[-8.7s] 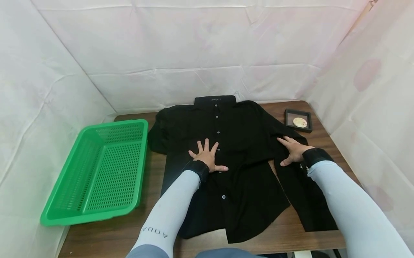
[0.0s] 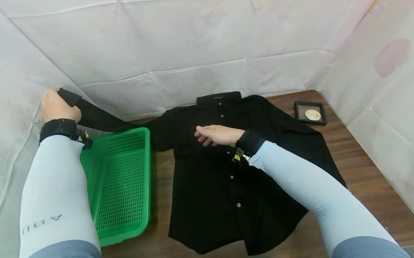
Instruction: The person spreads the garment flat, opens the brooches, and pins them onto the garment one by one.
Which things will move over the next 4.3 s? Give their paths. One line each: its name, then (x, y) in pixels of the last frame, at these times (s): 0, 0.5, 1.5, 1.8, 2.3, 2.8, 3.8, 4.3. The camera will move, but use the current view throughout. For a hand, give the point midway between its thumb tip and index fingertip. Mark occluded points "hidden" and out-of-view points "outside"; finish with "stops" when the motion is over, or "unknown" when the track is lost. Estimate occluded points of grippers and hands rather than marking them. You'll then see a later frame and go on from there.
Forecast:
left hand: (59, 98) (64, 120) (90, 126) (111, 123) (117, 123) (149, 115) (189, 164) (194, 176)
right hand: (195, 132) (195, 137) (193, 144) (193, 144) (195, 144) (208, 140) (263, 148) (278, 170)

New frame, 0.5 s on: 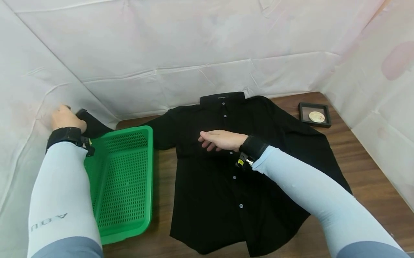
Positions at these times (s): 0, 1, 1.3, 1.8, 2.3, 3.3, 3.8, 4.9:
left hand: (68, 117) (93, 124) (115, 121) (121, 121) (153, 114) (192, 164) (196, 175) (193, 178)
right hand: (199, 137) (197, 143) (197, 143) (199, 144) (212, 140) (267, 149) (282, 171) (290, 189)

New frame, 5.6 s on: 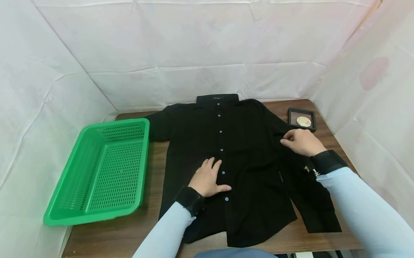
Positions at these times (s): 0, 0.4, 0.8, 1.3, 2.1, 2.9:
left hand: (224, 174) (226, 181) stops
right hand: (284, 141) (301, 126) (306, 124) (307, 124) (306, 127) (307, 129)

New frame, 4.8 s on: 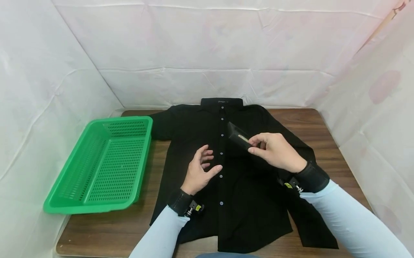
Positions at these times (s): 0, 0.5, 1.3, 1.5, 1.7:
black square brooch case: (241, 139) (224, 159) (216, 159) stops
right hand: (249, 148) (229, 165) (218, 165) stops

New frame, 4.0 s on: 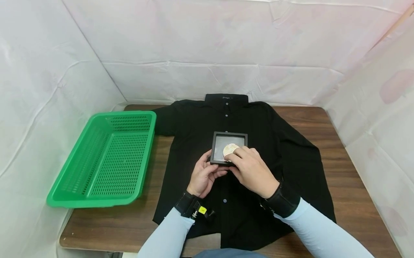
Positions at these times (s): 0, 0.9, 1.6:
right hand: (227, 164) (234, 160) (241, 147)

